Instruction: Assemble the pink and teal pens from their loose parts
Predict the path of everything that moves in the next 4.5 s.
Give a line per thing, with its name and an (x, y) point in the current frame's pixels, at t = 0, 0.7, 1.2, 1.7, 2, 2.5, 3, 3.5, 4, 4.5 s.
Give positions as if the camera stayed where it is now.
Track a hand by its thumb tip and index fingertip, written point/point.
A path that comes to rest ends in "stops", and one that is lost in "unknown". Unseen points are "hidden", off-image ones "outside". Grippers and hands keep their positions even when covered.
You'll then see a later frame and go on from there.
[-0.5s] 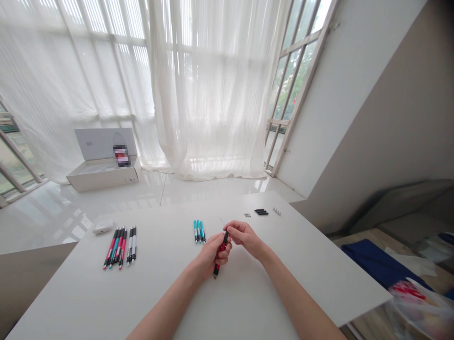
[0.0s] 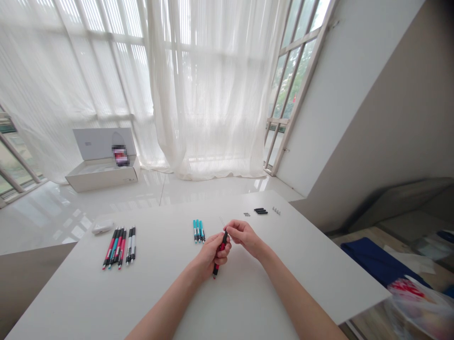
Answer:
pink pen with black grip: (221, 254) (225, 245) (225, 246) (225, 245) (225, 246) (224, 245) (224, 245) (224, 246) (223, 236) (223, 235)
left hand: (226, 232)/(228, 241) (230, 235)/(233, 240) (231, 237)/(232, 242) (229, 235)/(232, 240) (231, 236)/(232, 242) (229, 235)/(231, 240) (231, 235)/(231, 240) (229, 235)/(233, 242) (217, 226)/(226, 231) (216, 226)/(222, 237)
right hand: (227, 230)/(228, 234) (231, 222)/(239, 228) (230, 223)/(239, 231) (232, 223)/(234, 229) (229, 226)/(239, 231) (230, 224)/(231, 230) (229, 226)/(238, 232) (231, 224)/(230, 230) (232, 217)/(233, 228) (233, 218)/(234, 227)

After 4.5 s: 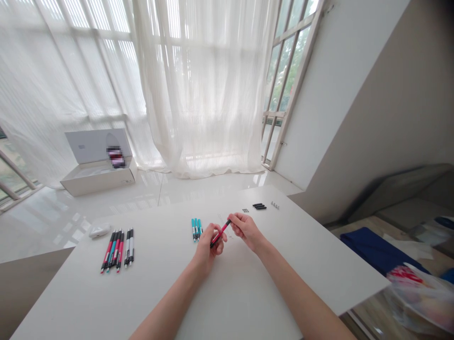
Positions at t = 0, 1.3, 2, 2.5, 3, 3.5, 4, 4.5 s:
pink pen with black grip: (221, 233) (223, 238) (227, 236) (224, 241) (223, 237) (222, 237) (224, 241) (227, 242)
left hand: (213, 224)/(219, 235) (227, 231)/(229, 237) (230, 234)/(230, 241) (228, 234)/(230, 239) (227, 232)/(228, 236) (226, 231)/(228, 236) (230, 237)/(232, 241) (232, 239)/(233, 245)
right hand: (230, 216)/(232, 224) (227, 219)/(228, 220) (236, 214)/(235, 213) (226, 222)/(229, 223) (229, 220)/(228, 223) (229, 219)/(229, 223) (284, 209)/(285, 211) (277, 209)/(279, 208)

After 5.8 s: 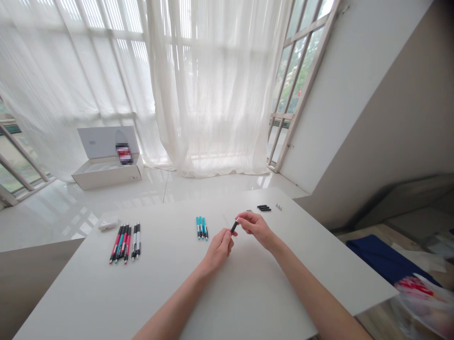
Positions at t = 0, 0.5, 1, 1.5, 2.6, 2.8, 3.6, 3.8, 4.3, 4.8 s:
pink pen with black grip: (228, 237) (226, 237) (226, 242) (232, 235) (229, 237) (231, 242) (235, 239) (241, 240) (242, 244) (165, 227)
silver pen tip: (238, 220) (230, 219) (231, 222) (238, 216) (237, 217) (237, 219) (243, 216) (244, 216) (246, 219) (170, 204)
left hand: (232, 232)/(236, 238) (229, 230)/(229, 234) (232, 233)/(229, 236) (234, 235)/(232, 240) (230, 230)/(239, 241) (237, 238)/(235, 246) (233, 234)/(241, 248) (241, 246)/(247, 253) (249, 258)/(243, 256) (167, 229)/(169, 221)
right hand: (239, 221)/(237, 222) (230, 218)/(230, 221) (231, 221)/(227, 224) (239, 214)/(236, 217) (238, 216)/(235, 217) (237, 216)/(234, 219) (243, 214)/(241, 218) (245, 213)/(243, 217) (251, 207)/(246, 216) (245, 210)/(249, 219)

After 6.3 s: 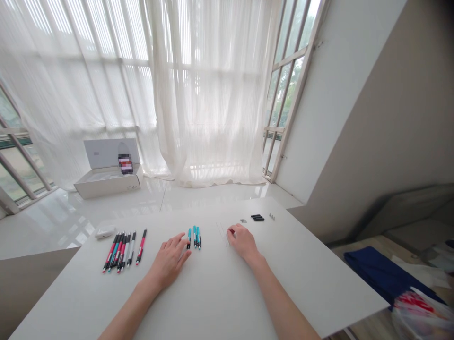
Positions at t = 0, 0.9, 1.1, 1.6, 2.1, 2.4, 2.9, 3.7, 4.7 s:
teal pen barrel: (189, 239) (173, 242) (169, 236) (217, 240) (213, 241) (217, 244) (220, 243) (215, 240) (215, 241)
thin white ink refill: (231, 236) (234, 229) (234, 230) (236, 231) (237, 226) (235, 224) (235, 222) (221, 229) (223, 230)
left hand: (188, 252)/(190, 247) (167, 250)/(171, 247) (167, 240)/(170, 239) (220, 245)/(220, 244) (220, 241)/(222, 252) (223, 243)/(227, 253) (224, 244)/(228, 247) (220, 239)/(225, 245) (221, 240)/(225, 247)
right hand: (230, 232)/(228, 235) (240, 233)/(235, 231) (240, 235)/(236, 234) (239, 232)/(237, 235) (235, 217)/(234, 217) (240, 213)/(240, 216) (236, 215)/(237, 219) (219, 230)/(223, 236) (220, 231)/(226, 238)

